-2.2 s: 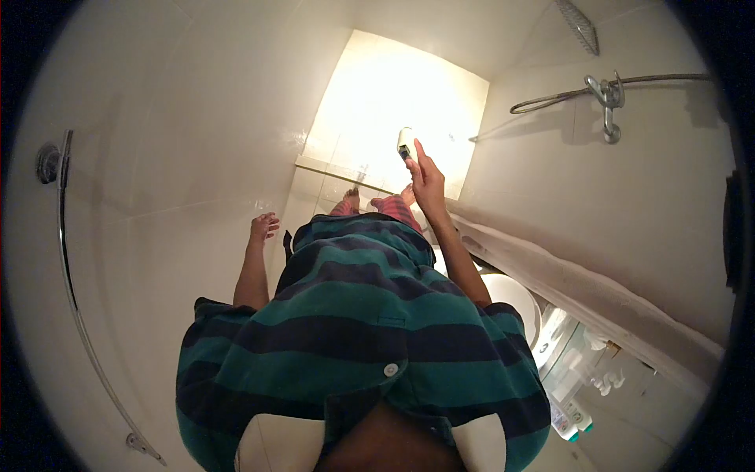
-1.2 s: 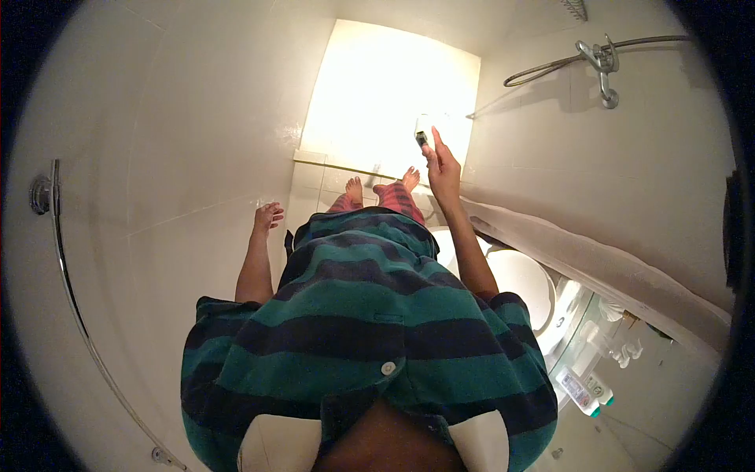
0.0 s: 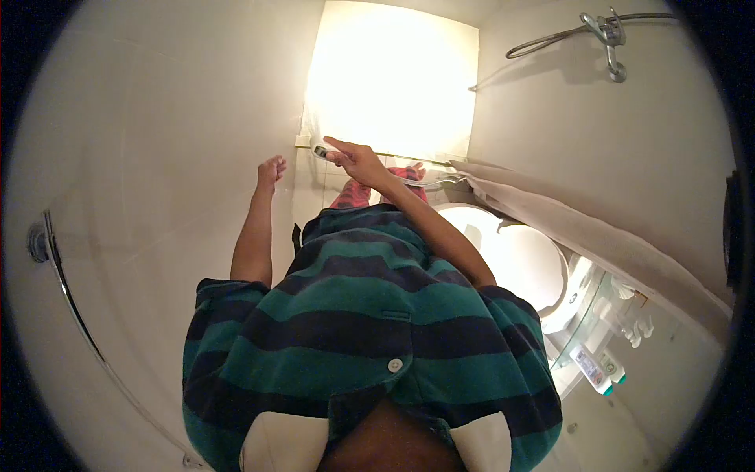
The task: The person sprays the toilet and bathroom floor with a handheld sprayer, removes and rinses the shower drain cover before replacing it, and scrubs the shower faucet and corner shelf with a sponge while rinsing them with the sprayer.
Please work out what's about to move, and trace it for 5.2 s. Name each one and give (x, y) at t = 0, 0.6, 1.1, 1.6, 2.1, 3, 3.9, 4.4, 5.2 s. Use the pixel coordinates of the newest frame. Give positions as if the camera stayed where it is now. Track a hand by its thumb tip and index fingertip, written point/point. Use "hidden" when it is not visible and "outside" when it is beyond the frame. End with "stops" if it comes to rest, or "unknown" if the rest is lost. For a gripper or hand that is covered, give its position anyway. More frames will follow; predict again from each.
white handheld sprayer: (322, 149) (352, 149) (386, 147) (410, 149) (437, 154) (475, 140) (436, 45) (486, 75) (492, 115)
left hand: (279, 158)/(282, 155) (278, 202)/(281, 199) (283, 194)/(285, 191) (285, 196)/(288, 193) (283, 197)/(286, 195) (356, 186)/(355, 179) (399, 140)/(396, 150) (438, 85)/(440, 94) (454, 86)/(457, 88)
right hand: (332, 156)/(331, 138) (361, 155)/(364, 143) (387, 150)/(392, 144) (411, 153)/(418, 147) (438, 157)/(447, 152) (470, 150)/(483, 144) (441, 63)/(444, 49) (485, 84)/(493, 79) (486, 120)/(497, 118)

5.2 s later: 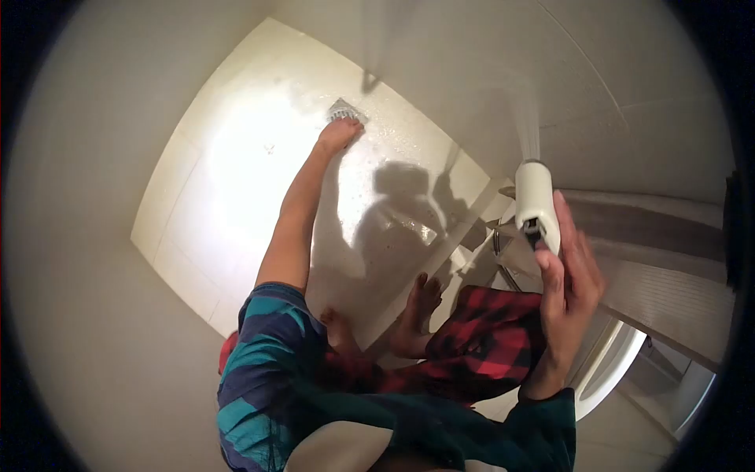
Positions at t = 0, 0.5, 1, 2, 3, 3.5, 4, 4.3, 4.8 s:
white handheld sprayer: (536, 206) (538, 205) (518, 208) (501, 239) (507, 247) (508, 258) (515, 264) (511, 258) (504, 257)
left hand: (350, 131)/(356, 128) (348, 121)/(355, 120) (340, 113)/(347, 98) (328, 108)/(319, 104) (335, 120)/(339, 115) (334, 117)/(337, 110) (331, 109)/(329, 101) (333, 107)/(326, 101) (325, 115)/(334, 105)
right hand: (540, 248)/(562, 200) (543, 267)/(561, 195) (522, 280)/(545, 191) (494, 311)/(526, 236) (499, 322)/(535, 246) (507, 329)/(537, 252) (513, 334)/(541, 262) (509, 326)/(534, 255) (510, 324)/(528, 255)

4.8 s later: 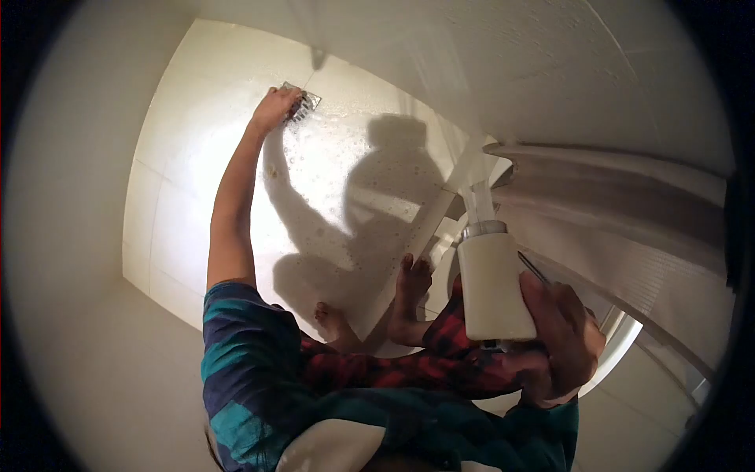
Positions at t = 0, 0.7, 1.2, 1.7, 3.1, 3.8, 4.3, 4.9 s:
white handheld sprayer: (494, 283) (448, 323) (358, 383) (406, 380) hidden outside outside outside
round metal drain cover: (301, 107) (310, 95) (306, 67) (233, 121) outside outside stops
left hand: (287, 101)/(296, 89) (300, 90)/(306, 83) (286, 63)/(287, 61) (225, 136)/(220, 143) outside outside stops
right hand: (500, 365)/(524, 280) (466, 394)/(477, 317) (398, 406)/(382, 382) (430, 407)/(409, 349) unknown

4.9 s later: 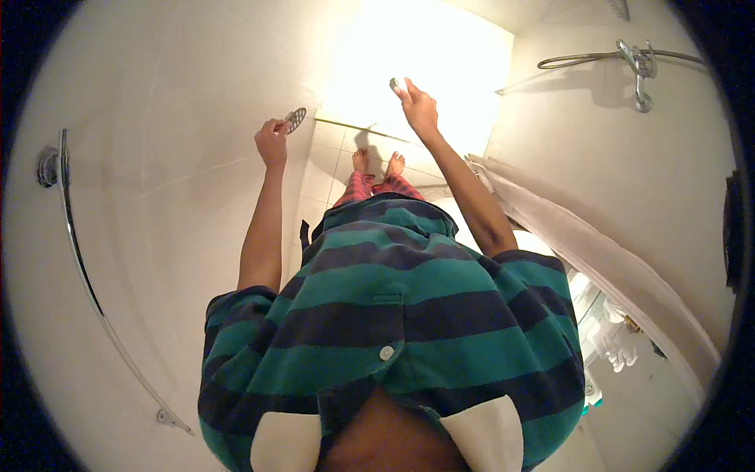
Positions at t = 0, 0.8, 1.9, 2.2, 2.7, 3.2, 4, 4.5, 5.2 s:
white handheld sprayer: (399, 85) (556, 101) (530, 46) (517, 42) (518, 57) (553, 98) (374, 142) (415, 143) (386, 140)
right hand: (399, 90)/(407, 81) (554, 103)/(551, 102) (531, 51)/(526, 54) (521, 47)/(515, 51) (520, 62)/(514, 63) (555, 102)/(550, 100) (375, 147)/(381, 136) (416, 148)/(422, 141) (393, 148)/(392, 133)

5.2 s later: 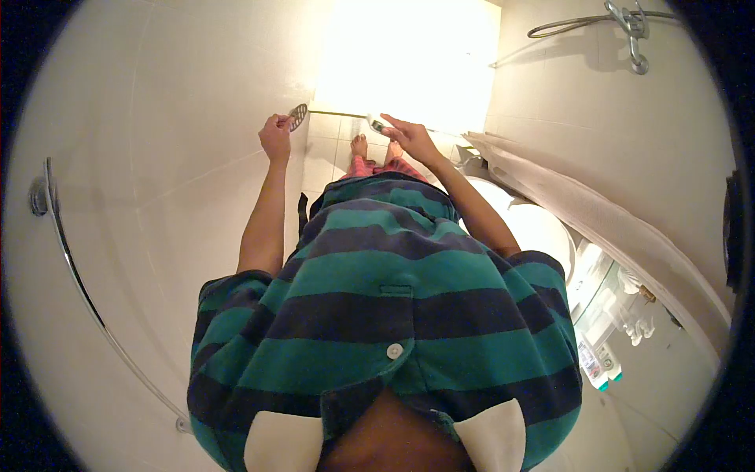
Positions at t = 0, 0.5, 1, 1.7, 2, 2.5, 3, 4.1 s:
white handheld sprayer: (379, 123) (417, 29) (565, 18) (558, 13) (550, 9) (382, 62) (351, 113) (351, 109)
round metal drain cover: (297, 117) (296, 117) (295, 117) (295, 117) (294, 118) (302, 93) (311, 52) (270, 113)
left hand: (291, 119)/(286, 119) (291, 119)/(285, 120) (290, 119)/(285, 121) (290, 119)/(285, 120) (290, 119)/(285, 120) (295, 93)/(291, 94) (298, 59)/(298, 58) (265, 121)/(260, 122)
right hand: (386, 129)/(384, 116) (420, 35)/(419, 37) (565, 14)/(560, 18) (559, 10)/(555, 17) (554, 8)/(549, 14) (406, 69)/(399, 71) (377, 128)/(367, 101) (349, 110)/(355, 101)

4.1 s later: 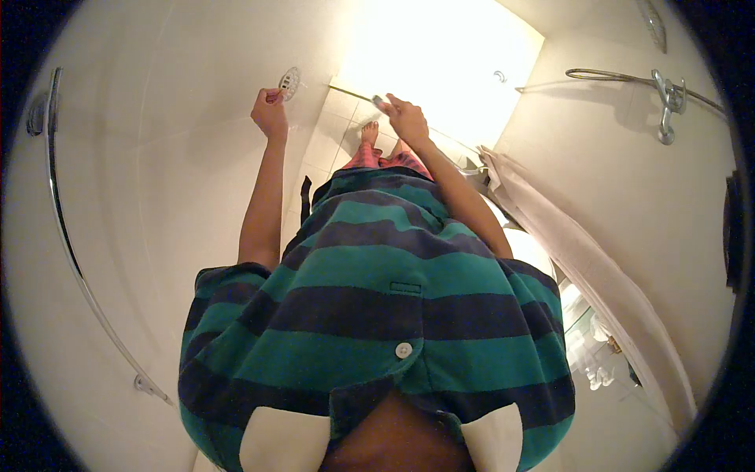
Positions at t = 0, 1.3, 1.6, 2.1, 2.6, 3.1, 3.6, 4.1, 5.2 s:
white handheld sprayer: (381, 101) (441, 149) (434, 148) (396, 132) (368, 116) (376, 99) (417, 84) (419, 64) (345, 99)
right hand: (380, 103)/(386, 94) (440, 154)/(449, 147) (434, 155)/(442, 148) (401, 142)/(404, 127) (374, 134)/(377, 110) (381, 119)/(388, 94) (417, 103)/(429, 82) (419, 80)/(429, 60) (351, 105)/(353, 89)

